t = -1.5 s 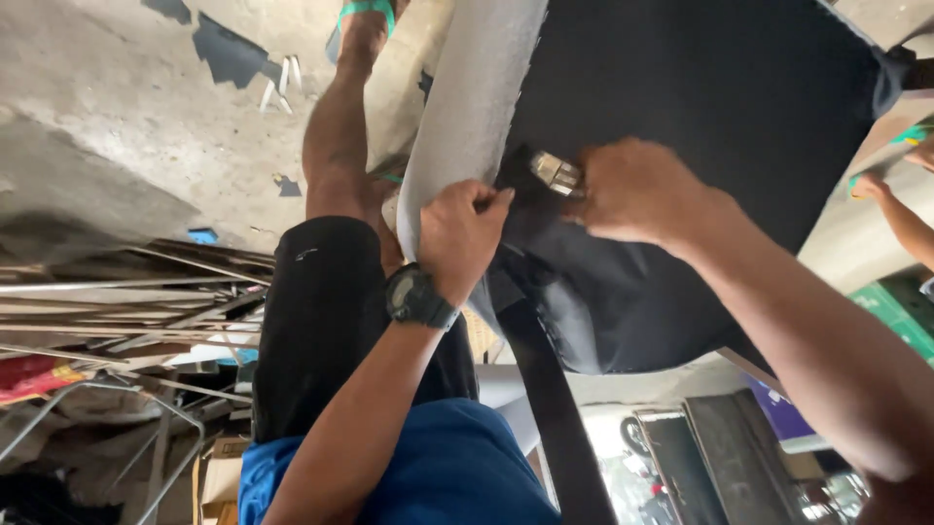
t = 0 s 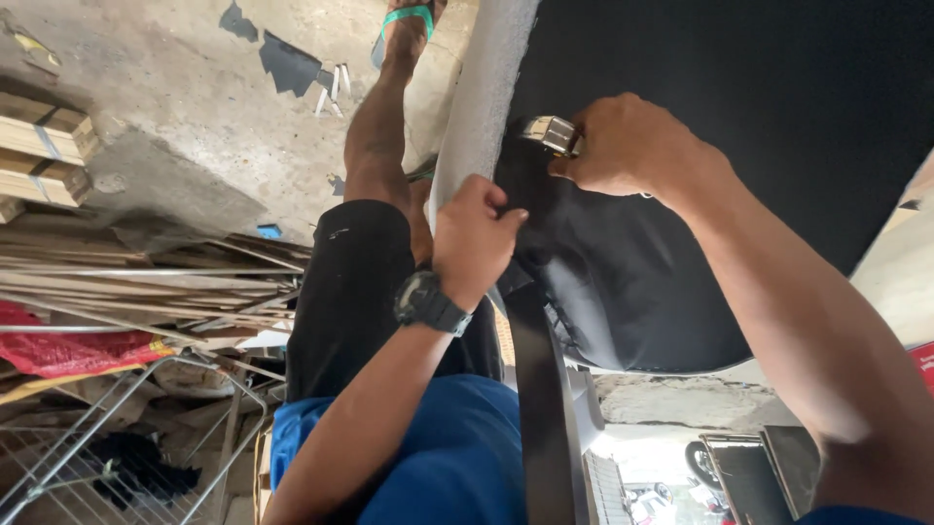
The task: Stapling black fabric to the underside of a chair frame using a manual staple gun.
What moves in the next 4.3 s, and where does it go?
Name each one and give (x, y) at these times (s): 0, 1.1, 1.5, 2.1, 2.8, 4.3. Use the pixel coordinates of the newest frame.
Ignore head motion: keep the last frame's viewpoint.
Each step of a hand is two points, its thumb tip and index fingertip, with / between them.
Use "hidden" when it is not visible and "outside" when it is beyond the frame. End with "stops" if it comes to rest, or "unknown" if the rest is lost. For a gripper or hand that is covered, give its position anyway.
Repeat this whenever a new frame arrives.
metal staple gun: (553, 136) (555, 135) (554, 134) (550, 202) (525, 203) (533, 183)
black fabric sheet: (708, 131) (703, 131) (698, 127) (668, 132) (654, 128) (653, 115)
left hand: (523, 212)/(501, 205) (535, 214)/(509, 227) (516, 214)/(508, 238) (496, 211)/(494, 222) (495, 218)/(492, 226) (495, 216)/(490, 230)
right hand: (553, 170)/(581, 166) (555, 171)/(583, 164) (541, 169)/(586, 172) (555, 214)/(575, 212) (540, 210)/(557, 211) (538, 186)/(564, 198)

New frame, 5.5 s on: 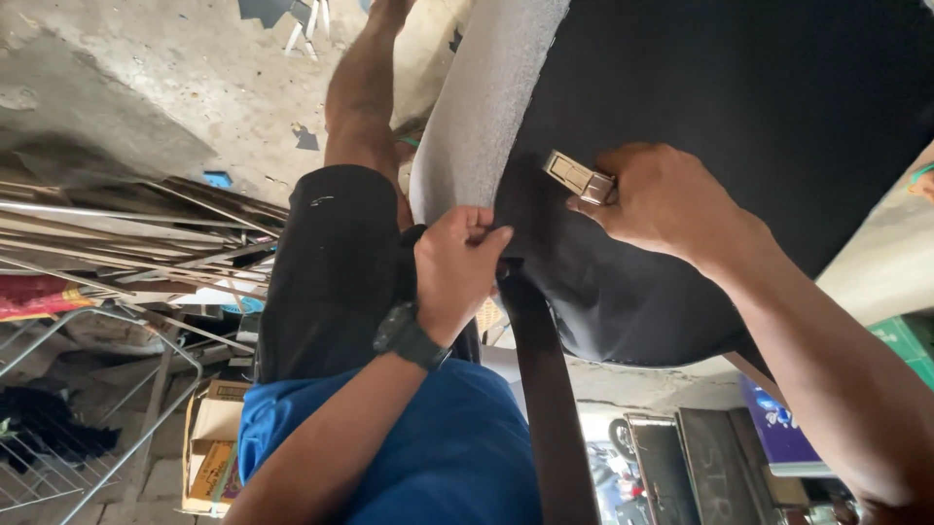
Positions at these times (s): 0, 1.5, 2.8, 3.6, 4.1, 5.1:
metal staple gun: (581, 179) (595, 191) (556, 214) (553, 214) (534, 212) (547, 221)
black fabric sheet: (708, 128) (712, 142) (685, 137) (684, 136) (674, 134) (677, 132)
left hand: (506, 233)/(493, 226) (521, 220)/(505, 225) (510, 225)/(503, 229) (504, 222)/(495, 235) (502, 223)/(491, 237) (496, 220)/(485, 237)
right hand: (582, 200)/(601, 192) (594, 215)/(615, 192) (563, 230)/(585, 221) (574, 230)/(579, 216) (557, 217)/(569, 217) (565, 233)/(586, 227)

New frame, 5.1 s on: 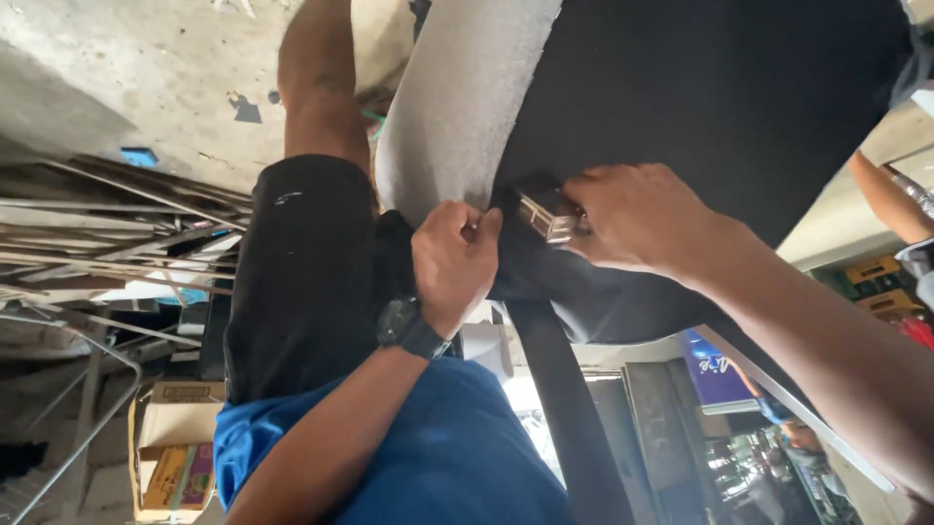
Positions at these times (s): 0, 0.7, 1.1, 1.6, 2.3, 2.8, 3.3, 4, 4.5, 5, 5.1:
metal staple gun: (547, 213) (540, 186) (538, 191) (553, 184) (591, 219) (578, 223) (535, 232) (586, 232) (541, 234) stops
black fabric sheet: (686, 124) (686, 112) (685, 109) (706, 128) (697, 138) (696, 139) (684, 136) (683, 146) (678, 137) (674, 136) (679, 130)
left hand: (494, 213)/(482, 230) (499, 216)/(487, 231) (496, 216)/(483, 230) (504, 218)/(486, 231) (514, 244)/(480, 254) (503, 235)/(492, 254) (491, 235)/(487, 250) (519, 232)/(491, 265) (508, 234)/(497, 257) (502, 234)/(498, 255) (499, 236)/(494, 254)
right hand: (568, 226)/(587, 219) (548, 199)/(572, 196) (543, 193)/(575, 199) (555, 203)/(588, 195) (595, 228)/(623, 224) (600, 233)/(613, 227) (559, 252)/(558, 224) (594, 242)/(614, 231) (571, 246)/(568, 223) (562, 253)/(562, 226) (563, 249)/(565, 225)

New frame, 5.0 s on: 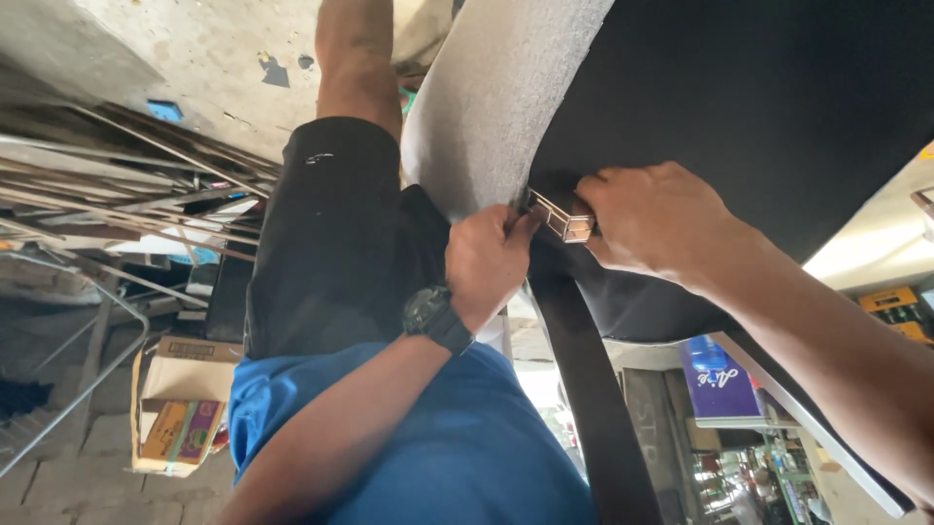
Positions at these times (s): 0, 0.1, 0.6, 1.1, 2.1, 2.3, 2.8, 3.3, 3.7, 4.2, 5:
metal staple gun: (562, 213) (568, 216) (564, 213) (560, 218) (569, 197) (571, 198) (565, 199) (569, 200) (567, 206) (651, 410) (370, 384)
black fabric sheet: (722, 124) (729, 117) (725, 119) (727, 117) (738, 114) (735, 115) (737, 112) (745, 108) (741, 114) (704, 175) (677, 197)
left hand: (530, 213)/(523, 235) (526, 215)/(519, 234) (527, 214)/(521, 230) (530, 220)/(522, 231) (532, 212)/(518, 227) (533, 212)/(522, 229) (531, 214)/(521, 223) (533, 213)/(520, 225) (536, 215)/(520, 234) (522, 200)/(508, 226) (377, 317)/(367, 308)
right hand: (592, 237)/(593, 209) (594, 232)/(597, 208) (595, 225)/(598, 204) (595, 221)/(598, 208) (595, 214)/(600, 189) (593, 206)/(601, 188) (591, 203)/(602, 198) (591, 201)/(606, 196) (587, 199)/(604, 202) (622, 409)/(643, 430) (358, 391)/(352, 382)

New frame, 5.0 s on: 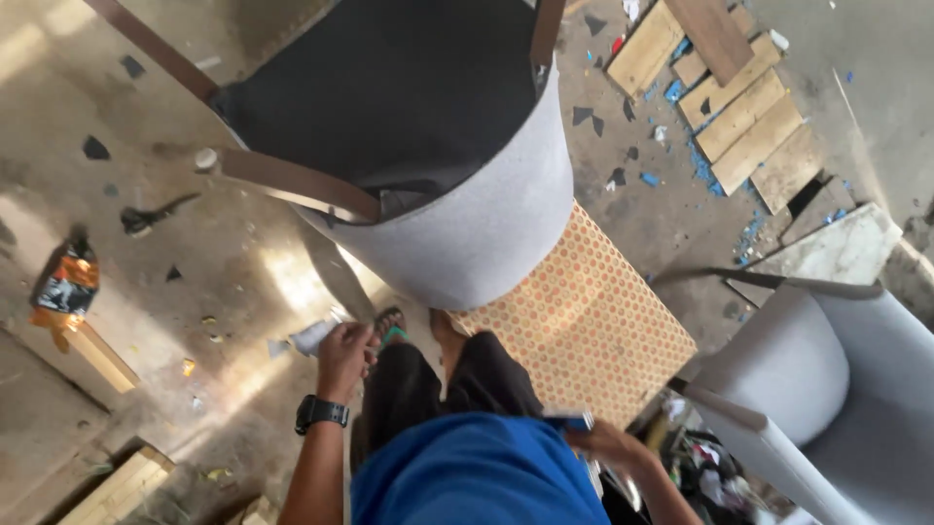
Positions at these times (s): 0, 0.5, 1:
metal staple gun: (572, 424) (606, 440) (697, 437)
left hand: (370, 325)/(370, 332) (373, 405)/(366, 431) (428, 351)/(421, 360)
right hand: (564, 438)/(562, 441) (592, 445)/(594, 427) (669, 447)/(670, 433)

